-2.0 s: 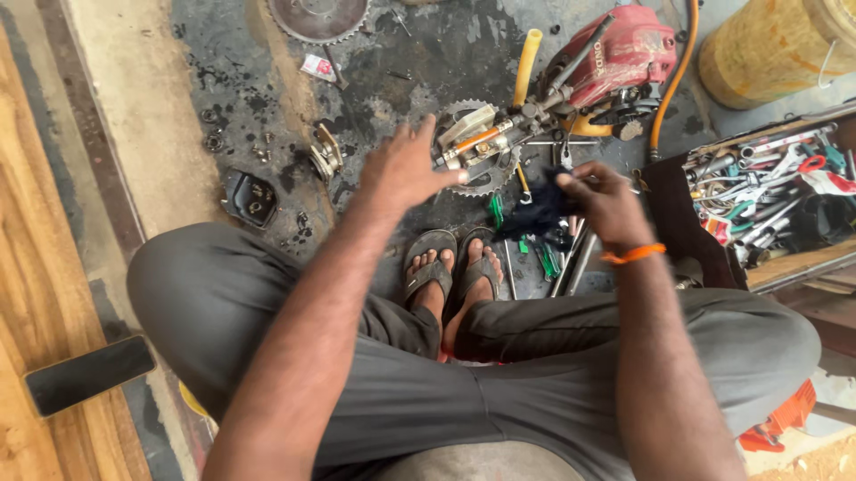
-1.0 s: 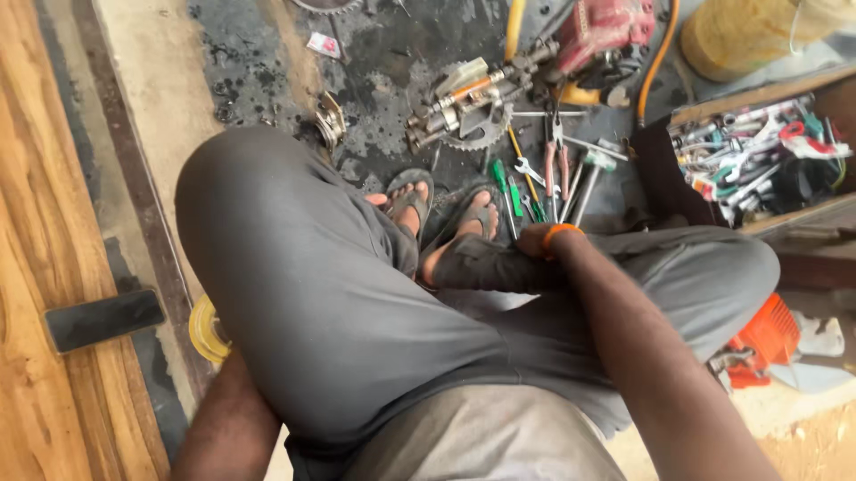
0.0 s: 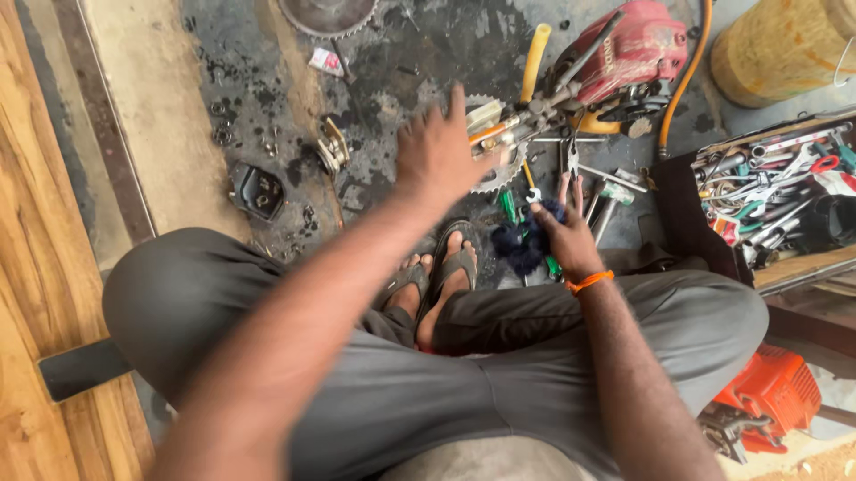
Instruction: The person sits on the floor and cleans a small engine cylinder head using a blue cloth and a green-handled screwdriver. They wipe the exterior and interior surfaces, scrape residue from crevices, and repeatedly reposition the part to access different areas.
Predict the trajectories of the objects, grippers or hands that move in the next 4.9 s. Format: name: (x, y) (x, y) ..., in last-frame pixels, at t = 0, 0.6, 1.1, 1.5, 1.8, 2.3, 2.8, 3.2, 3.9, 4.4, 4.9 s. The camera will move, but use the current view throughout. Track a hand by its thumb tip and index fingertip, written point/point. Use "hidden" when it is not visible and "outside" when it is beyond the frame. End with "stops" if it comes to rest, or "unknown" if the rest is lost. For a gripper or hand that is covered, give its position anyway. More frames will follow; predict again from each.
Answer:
metal engine cylinder head with yellow hose: (500, 131) (483, 102) (506, 141) (488, 151) (483, 155) (488, 144) (508, 137) (513, 139) (529, 145) (519, 136) (503, 151)
dark blue cloth: (524, 243) (538, 251) (549, 238) (523, 242) (520, 248) (504, 164) (502, 185) (510, 178) (503, 201) (512, 181) (510, 174)
long green-handled screwdriver: (510, 214) (510, 214) (510, 214) (510, 214) (510, 214) (510, 214) (510, 214) (510, 214) (510, 214) (510, 214) (517, 229)
left hand: (500, 150)/(450, 75) (485, 117)/(447, 99) (509, 168)/(475, 117) (497, 138)/(461, 117) (484, 130)/(456, 123) (495, 137)/(465, 128) (510, 141)/(479, 134) (513, 146)/(480, 129) (533, 155)/(494, 121) (517, 140)/(481, 116) (502, 138)/(473, 131)
right hand: (535, 208)/(538, 208) (541, 211)/(535, 216) (555, 205)/(548, 206) (525, 227)/(519, 224) (522, 228)/(532, 221) (509, 170)/(524, 162) (513, 199)/(516, 174) (501, 209)/(507, 176) (518, 192)/(521, 169) (513, 197)/(504, 166) (505, 222)/(520, 215)

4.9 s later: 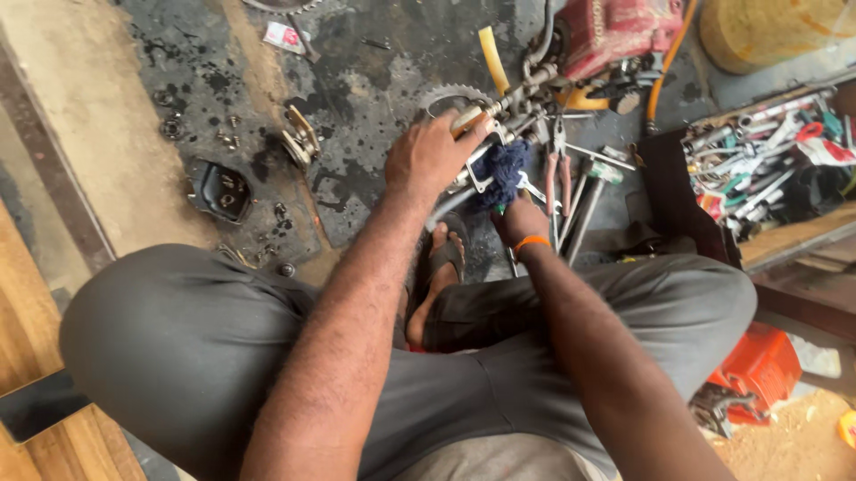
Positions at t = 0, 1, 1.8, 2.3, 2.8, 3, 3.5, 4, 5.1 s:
metal engine cylinder head with yellow hose: (487, 136) (481, 118) (479, 126) (479, 126) (481, 127) (482, 129) (479, 126) stops
dark blue cloth: (503, 171) (503, 171) (503, 171) (490, 155) (485, 155) (489, 158) (489, 156) (491, 159) (505, 154)
long green-handled screwdriver: (503, 214) (604, 154) (557, 131) (512, 108) (555, 89) (579, 87) (535, 89) (581, 74) (553, 176)
left hand: (486, 124)/(453, 114) (486, 156)/(444, 111) (501, 182)/(443, 120) (498, 179)/(447, 119) (498, 185)/(444, 122) (500, 180)/(446, 116) (503, 182)/(448, 119) (500, 185)/(447, 123) (496, 170)/(440, 108)
right hand: (490, 207)/(505, 198) (641, 123)/(608, 131) (677, 61)/(621, 110) (592, 59)/(551, 88) (668, 60)/(595, 114) (699, 75)/(606, 99) (643, 22)/(571, 80) (704, 36)/(606, 90) (525, 185)/(532, 174)

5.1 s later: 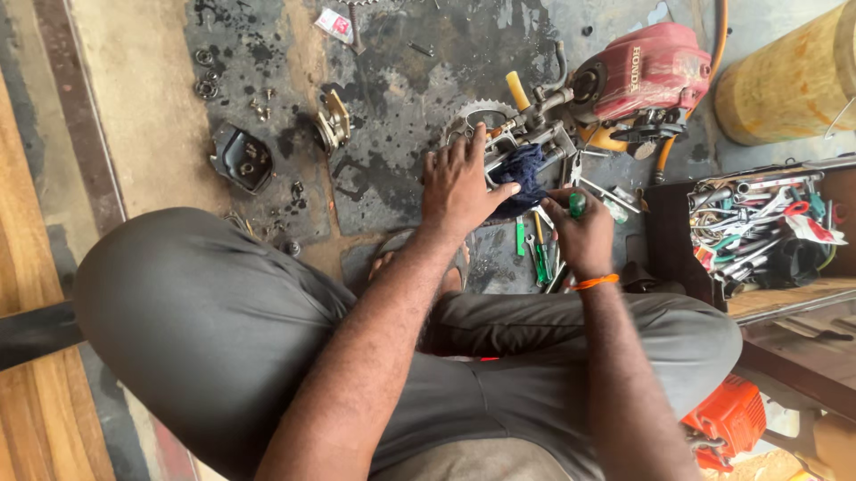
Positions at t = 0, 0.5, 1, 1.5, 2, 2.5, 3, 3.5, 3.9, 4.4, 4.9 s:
dark blue cloth: (522, 176) (518, 184) (513, 153) (521, 173) stops
long green-handled screwdriver: (572, 203) (570, 185) (515, 182) (739, 70) (723, 98) (662, 111) (607, 126) (614, 120) (659, 124) (610, 124) (607, 115)
left hand: (517, 188)/(476, 120) (511, 165)/(476, 119) (491, 179)/(488, 167) (496, 179)/(491, 175) (511, 196)/(490, 158) (511, 196)/(490, 163) (514, 195)/(482, 125) stops
right hand: (540, 207)/(547, 199) (545, 184)/(562, 181) (507, 194)/(498, 169) (838, 44)/(711, 101) (800, 86)/(699, 133) (704, 62)/(639, 107) (698, 98)/(631, 125) (675, 81)/(617, 112) (710, 101)/(633, 136) (668, 77)/(611, 125) (677, 66)/(608, 112)

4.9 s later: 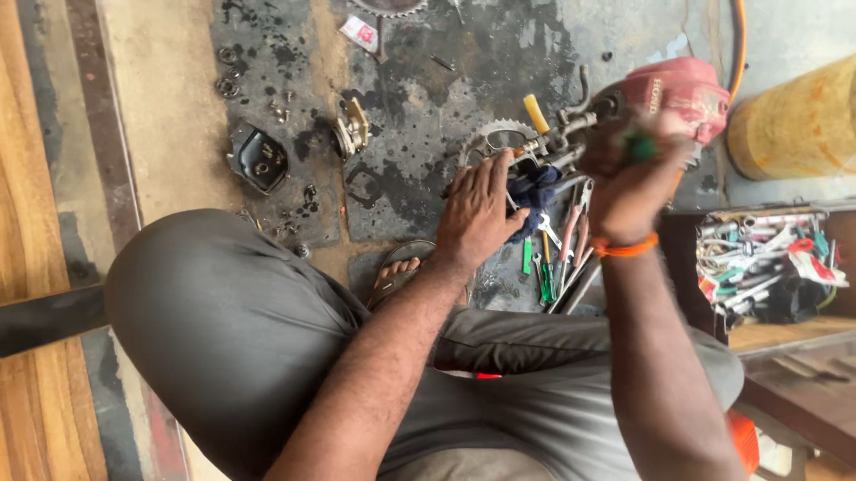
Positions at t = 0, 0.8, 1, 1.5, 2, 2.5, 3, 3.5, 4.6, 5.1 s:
long green-handled screwdriver: (631, 151) (802, 196) (624, 158) (618, 157) (697, 161) (784, 153) (824, 155) (797, 183) (491, 262) (491, 262)
left hand: (528, 216)/(500, 147) (530, 214)/(504, 145) (529, 210)/(501, 143) (527, 212)/(501, 145) (526, 215)/(502, 150) (529, 211)/(503, 145) (530, 213)/(503, 146) (528, 211)/(505, 146) (512, 228)/(480, 144) (520, 232)/(484, 143)
right hand: (705, 111)/(632, 147) (828, 214)/(702, 194) (696, 136)/(613, 148) (684, 137)/(609, 149) (780, 181)/(669, 156) (815, 175)/(679, 184) (848, 200)/(704, 197) (817, 196)/(687, 196) (516, 201)/(544, 216) (536, 193)/(538, 203)

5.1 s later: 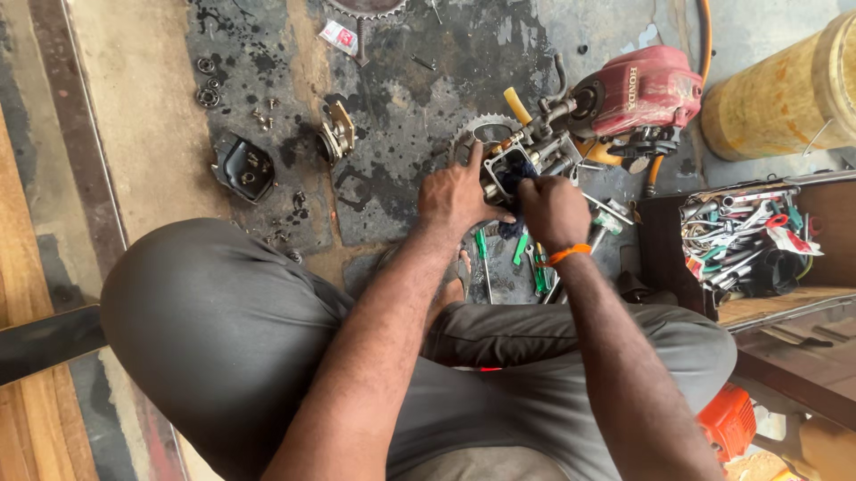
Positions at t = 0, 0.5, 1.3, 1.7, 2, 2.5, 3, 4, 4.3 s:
metal engine cylinder head with yellow hose: (515, 160) (516, 165) (523, 165) (509, 165) (509, 170) (520, 206) (505, 213) (541, 272) (570, 272)
dark blue cloth: (516, 176) (828, 226) (563, 268) (543, 267) (537, 269) (557, 283) stops
left hand: (512, 225)/(470, 139) (514, 218)/(465, 136) (490, 195)/(478, 158) (475, 190)/(461, 153) (473, 196)/(462, 154) (470, 199)/(484, 175) (468, 202)/(484, 191) (593, 171)/(578, 185) (608, 183)/(587, 146)
right hand: (526, 185)/(527, 196) (840, 216)/(828, 231) (596, 256)/(590, 245) (571, 255)/(560, 247) (541, 253)/(548, 250) (606, 236)/(665, 221) (493, 242)/(508, 158) (572, 183)/(520, 201) (586, 184)/(534, 187)

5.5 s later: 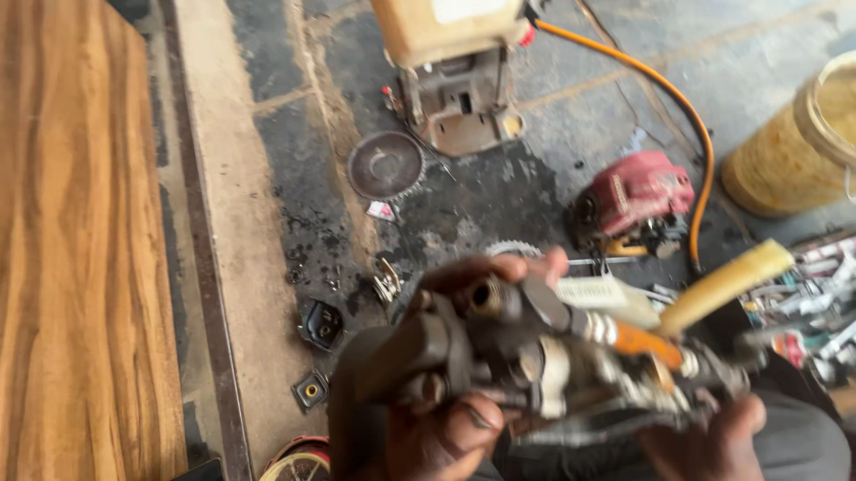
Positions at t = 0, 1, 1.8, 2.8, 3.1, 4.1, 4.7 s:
metal engine cylinder head with yellow hose: (575, 367) (570, 340) (460, 240) (454, 237) (455, 239) (479, 245) (491, 243)
dark blue cloth: (595, 385) (595, 385) (578, 355) (628, 346) stops
long green-handled screwdriver: (537, 366) (537, 366) (537, 366) (532, 356) (565, 328) outside outside
left hand: (443, 391)/(498, 252) (565, 365)/(556, 322) (459, 258)/(467, 242) (439, 252)/(437, 212) (440, 253)/(443, 213) (470, 258)/(462, 212) (474, 258)/(476, 211)
right hand: (724, 351)/(684, 323) (649, 272)/(613, 248) (604, 350)/(611, 351) (519, 373)/(540, 355) (550, 342)/(556, 329) outside/(849, 455) outside

